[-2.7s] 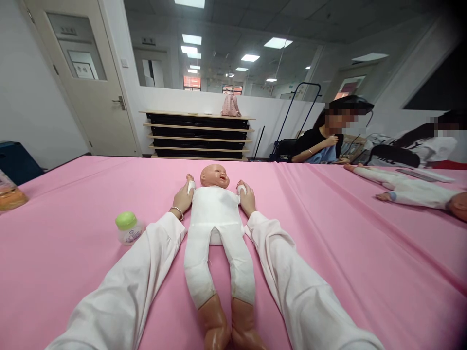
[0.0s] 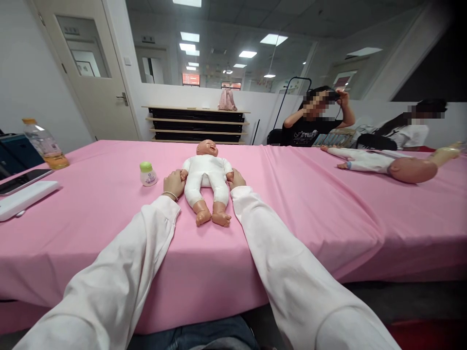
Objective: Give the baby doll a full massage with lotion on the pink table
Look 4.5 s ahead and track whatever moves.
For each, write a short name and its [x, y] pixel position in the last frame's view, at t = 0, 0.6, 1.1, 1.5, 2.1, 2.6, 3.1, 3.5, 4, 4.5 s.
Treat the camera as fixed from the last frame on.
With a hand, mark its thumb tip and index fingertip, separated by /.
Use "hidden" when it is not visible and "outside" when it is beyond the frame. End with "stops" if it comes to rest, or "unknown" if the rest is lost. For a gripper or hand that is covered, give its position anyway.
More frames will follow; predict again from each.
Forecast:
baby doll with white cloth body: [207, 170] [209, 172] [211, 179] [211, 177] [208, 170] [207, 171] [207, 171] [208, 171] [207, 175] [208, 171]
left hand: [184, 178]/[183, 173] [184, 147]/[183, 147] [190, 154]/[193, 155] [191, 153]/[187, 148] [190, 167]/[189, 162] [183, 173]/[188, 166] [184, 177]/[187, 168] [190, 165]/[182, 162] [192, 158]/[186, 153] [186, 173]/[190, 167]

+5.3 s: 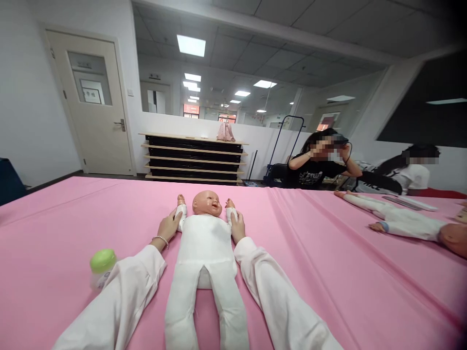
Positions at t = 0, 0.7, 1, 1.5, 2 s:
left hand: [181, 212]/[180, 209] [171, 216]/[148, 214] [183, 220]/[184, 202] [183, 222]/[187, 204] [170, 217]/[150, 213]
right hand: [232, 212]/[233, 211] [242, 215]/[247, 208] [226, 223]/[219, 210] [226, 222]/[219, 209] [247, 219]/[259, 218]

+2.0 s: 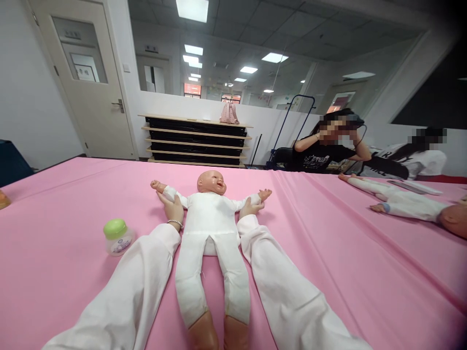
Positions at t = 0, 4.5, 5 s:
left hand: [176, 195]/[157, 190] [185, 209]/[185, 206] [180, 197]/[178, 195]
right hand: [251, 198]/[263, 197] [246, 207]/[241, 207] [250, 202]/[261, 206]

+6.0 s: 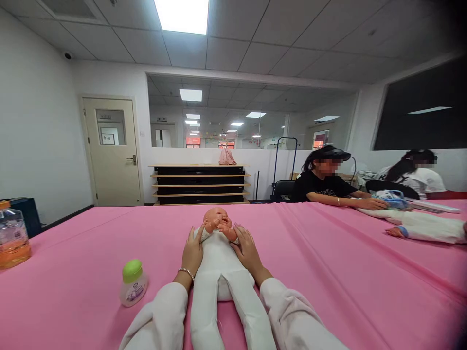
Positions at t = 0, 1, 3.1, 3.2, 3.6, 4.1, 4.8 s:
right hand: [233, 243]/[231, 227] [240, 240]/[232, 228] [260, 235]/[269, 233] [254, 234]/[262, 226] [237, 240]/[230, 228] [245, 235]/[249, 226] [245, 236]/[248, 224]

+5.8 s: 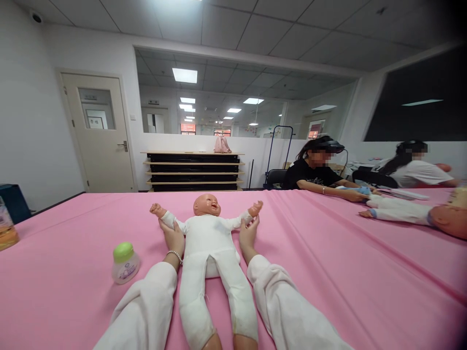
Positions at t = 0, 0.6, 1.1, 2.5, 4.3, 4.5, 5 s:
right hand: [243, 219]/[254, 213] [225, 224]/[225, 211] [253, 221]/[257, 223] [246, 219]/[251, 217] [244, 220]/[252, 215] [228, 225]/[221, 214] [226, 224]/[226, 212]

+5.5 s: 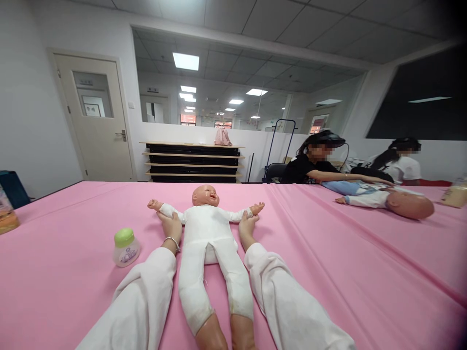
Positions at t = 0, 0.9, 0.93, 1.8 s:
left hand: [215, 192]/[212, 189] [183, 212]/[179, 199] [183, 214]/[181, 199] [176, 212]/[165, 202]
right hand: [248, 211]/[255, 211] [235, 213]/[238, 201] [232, 214]/[233, 200] [245, 213]/[255, 211]

